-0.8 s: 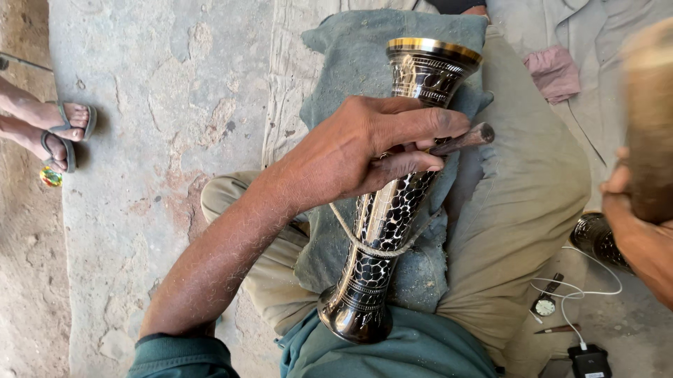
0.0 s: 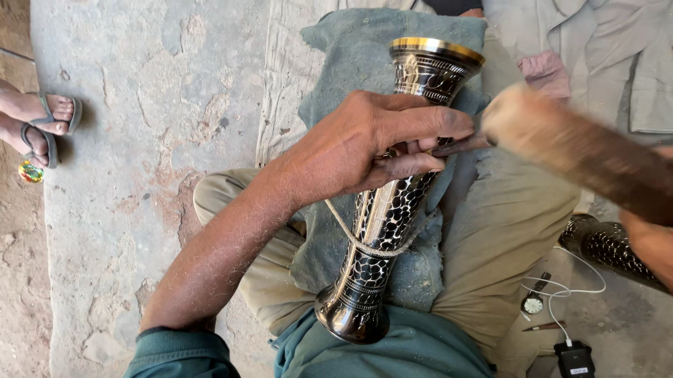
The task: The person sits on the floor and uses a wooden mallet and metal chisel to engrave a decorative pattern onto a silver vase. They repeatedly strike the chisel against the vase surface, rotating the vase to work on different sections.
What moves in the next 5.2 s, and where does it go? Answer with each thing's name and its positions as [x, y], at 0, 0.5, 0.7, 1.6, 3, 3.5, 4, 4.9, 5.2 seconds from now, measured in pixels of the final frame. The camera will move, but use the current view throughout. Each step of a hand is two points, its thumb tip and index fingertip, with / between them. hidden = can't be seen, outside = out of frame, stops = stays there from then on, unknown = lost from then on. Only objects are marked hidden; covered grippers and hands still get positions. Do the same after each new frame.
wooden mallet: [594, 155] [519, 227] [379, 337] [363, 336] [647, 93] [642, 90] [634, 87] [672, 110] outside
metal chisel: [459, 146] [334, 163] [331, 259] [336, 276] [441, 117] [445, 116] [443, 115] stops
left hand: [441, 171]/[466, 126] [355, 198]/[352, 162] [347, 275]/[342, 245] [344, 296]/[339, 268] [428, 150]/[449, 99] [426, 149]/[442, 99] [426, 147]/[444, 96] [423, 148]/[444, 91] [419, 146]/[438, 92]
right hand: [601, 197]/[616, 187] [491, 270]/[505, 245] [408, 334]/[409, 310] [387, 337]/[363, 290] [565, 185]/[591, 159] [575, 169]/[597, 150] [574, 166]/[596, 150] [605, 180]/[627, 170] [612, 180]/[634, 173]

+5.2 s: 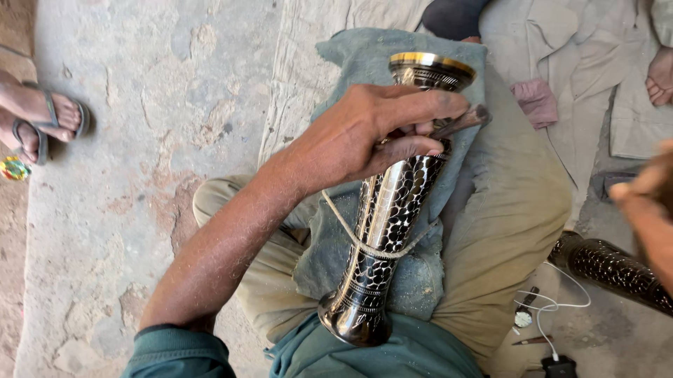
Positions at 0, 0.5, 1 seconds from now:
wooden mallet: [660, 184] [670, 144] [668, 145]
right hand: [602, 197]/[620, 191] [609, 202]/[627, 199] [618, 200]/[632, 198]

